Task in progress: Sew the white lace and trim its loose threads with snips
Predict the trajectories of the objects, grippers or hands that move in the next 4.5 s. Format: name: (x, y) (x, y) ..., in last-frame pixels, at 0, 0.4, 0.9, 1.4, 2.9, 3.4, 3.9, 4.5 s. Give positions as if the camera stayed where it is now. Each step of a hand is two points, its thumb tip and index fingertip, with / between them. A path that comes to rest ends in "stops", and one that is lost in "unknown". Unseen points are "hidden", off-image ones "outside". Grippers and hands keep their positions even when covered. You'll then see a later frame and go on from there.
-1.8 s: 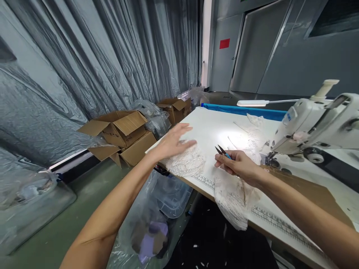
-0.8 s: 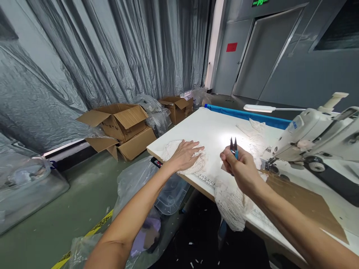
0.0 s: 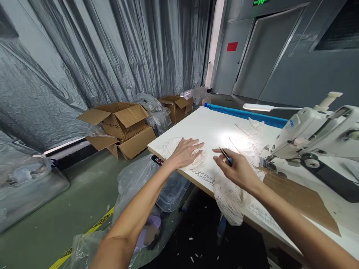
blue thread snips: (227, 156) (213, 146) (219, 139) (215, 151) (237, 258) (241, 236) (245, 215) hidden
left hand: (202, 154)/(204, 146) (201, 152)/(204, 146) (201, 152)/(204, 148) (201, 151)/(202, 147) (203, 157)/(200, 136) (146, 159)/(151, 157) (176, 168)/(175, 175) (172, 168)/(174, 177)
right hand: (213, 159)/(211, 155) (207, 149)/(205, 151) (206, 142)/(211, 145) (203, 156)/(206, 154) outside/(207, 242) unknown

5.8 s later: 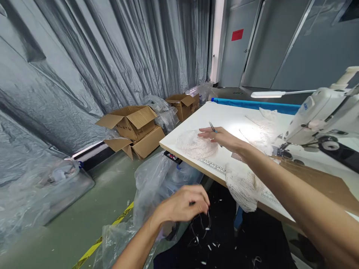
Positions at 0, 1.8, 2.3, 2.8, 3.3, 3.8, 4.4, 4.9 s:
blue thread snips: (213, 129) hidden (287, 244) (257, 221) (264, 259) (260, 224) (242, 218) (248, 234)
chain of white lace pieces: (254, 164) (254, 164) (257, 168) (262, 168) (261, 174) (256, 164) stops
small bunch of white lace: (241, 187) (241, 187) (229, 198) (231, 203) (230, 256) (230, 230) (227, 232) (227, 238)
left hand: (207, 204)/(205, 213) (227, 199)/(227, 193) (235, 222)/(233, 218) (239, 228)/(242, 243) (244, 238)/(249, 238) (241, 224)/(239, 222) (238, 221)/(236, 225) (239, 226)/(235, 230)

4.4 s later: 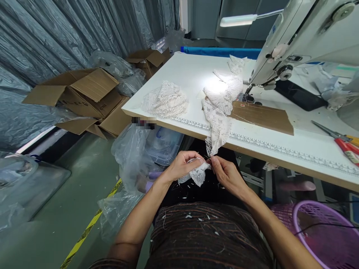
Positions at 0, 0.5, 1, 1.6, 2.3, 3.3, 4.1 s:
blue thread snips: (210, 160) (214, 169) (223, 161) (223, 201) (216, 175) (232, 181) (213, 162)
small bunch of white lace: (196, 173) (197, 177) (194, 179) (199, 198) (208, 188) (192, 175) (202, 179)
left hand: (205, 163)/(205, 166) (206, 166)/(205, 170) (205, 171)/(204, 174) (211, 169)/(218, 173) (215, 180)/(212, 182) (200, 163)/(201, 160) (205, 165)/(200, 165)
right hand: (211, 160)/(211, 171) (208, 171)/(208, 177) (211, 158)/(212, 162) (209, 202)/(214, 207) (216, 175)/(221, 189) (222, 186)/(220, 190) (205, 168)/(204, 172)

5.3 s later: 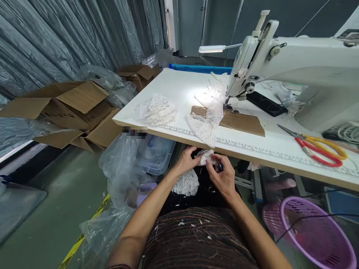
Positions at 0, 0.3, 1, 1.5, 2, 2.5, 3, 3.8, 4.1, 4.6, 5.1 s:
blue thread snips: (219, 166) (216, 173) (202, 179) (199, 175) (217, 166) (213, 163) (209, 189) (200, 173) (201, 173) (206, 177) (219, 170)
chain of white lace pieces: (209, 118) (208, 119) (209, 119) (209, 118) (208, 116) (209, 118) (207, 128) (207, 127) (208, 124) stops
left hand: (204, 156)/(203, 151) (203, 171)/(199, 172) (195, 181)/(196, 181) (195, 179)/(194, 182) (195, 166)/(194, 166) (203, 166)/(203, 173) (192, 178)/(198, 177) (199, 177)/(197, 179) (199, 174)/(198, 177) (199, 174)/(198, 177) (188, 184)/(189, 178)
right hand: (209, 164)/(211, 159) (207, 172)/(203, 174) (204, 178)/(207, 193) (198, 177)/(199, 188) (208, 166)/(209, 168) (200, 164)/(203, 157) (196, 189)/(198, 197) (201, 172)/(202, 183) (204, 173)/(204, 183) (197, 178)/(198, 181) (210, 170)/(209, 174)

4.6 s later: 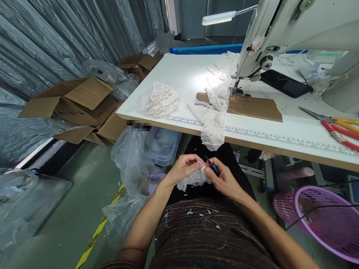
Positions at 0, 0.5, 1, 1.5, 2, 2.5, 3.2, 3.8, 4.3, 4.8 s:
blue thread snips: (213, 167) (227, 160) (203, 169) (230, 158) (230, 150) (226, 149) (216, 192) (202, 167) (203, 166) (220, 151)
chain of white lace pieces: (214, 111) (214, 111) (214, 111) (214, 111) (214, 112) (209, 111) (210, 103) (210, 106) (210, 104) (209, 108)
left hand: (206, 165)/(205, 167) (195, 174)/(196, 168) (192, 171)/(196, 163) (192, 163)/(193, 156) (188, 151)/(190, 148) (196, 149)/(192, 145) (202, 177)/(206, 179) (201, 169)/(200, 171) (201, 168)/(199, 172) (209, 153)/(207, 155)
right hand: (204, 168)/(205, 172) (218, 160)/(216, 164) (192, 173)/(190, 173) (221, 151)/(218, 152) (223, 148)/(218, 152) (218, 145)/(211, 151) (205, 192)/(199, 194) (202, 165)/(205, 177) (204, 165)/(204, 174) (208, 151)/(212, 146)

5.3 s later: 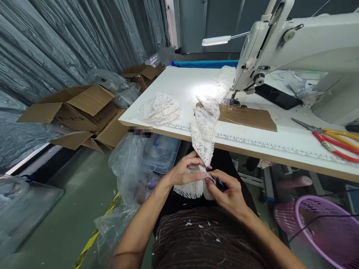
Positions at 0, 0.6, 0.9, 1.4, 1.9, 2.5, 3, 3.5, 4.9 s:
blue thread snips: (217, 181) (206, 165) (207, 165) (213, 168) (227, 163) (211, 171) (205, 170) (218, 171) (191, 169)
small bunch of white lace: (190, 187) (193, 181) (192, 182) (192, 182) (193, 184) (194, 184) (191, 182) (195, 181) (183, 186)
left hand: (208, 176)/(210, 170) (203, 168)/(203, 171) (203, 167)/(203, 171) (205, 168)/(204, 172) (199, 181)/(202, 175) (187, 165)/(201, 173) (181, 172)/(179, 177) (213, 205)/(219, 204) (235, 231)/(237, 227)
right hand: (207, 180)/(203, 183) (206, 164)/(209, 176) (209, 164)/(208, 176) (204, 172)/(205, 174) (217, 165)/(217, 168) (202, 176)/(198, 175) (197, 175)/(197, 175) (212, 177)/(212, 178) (184, 178)/(185, 181)

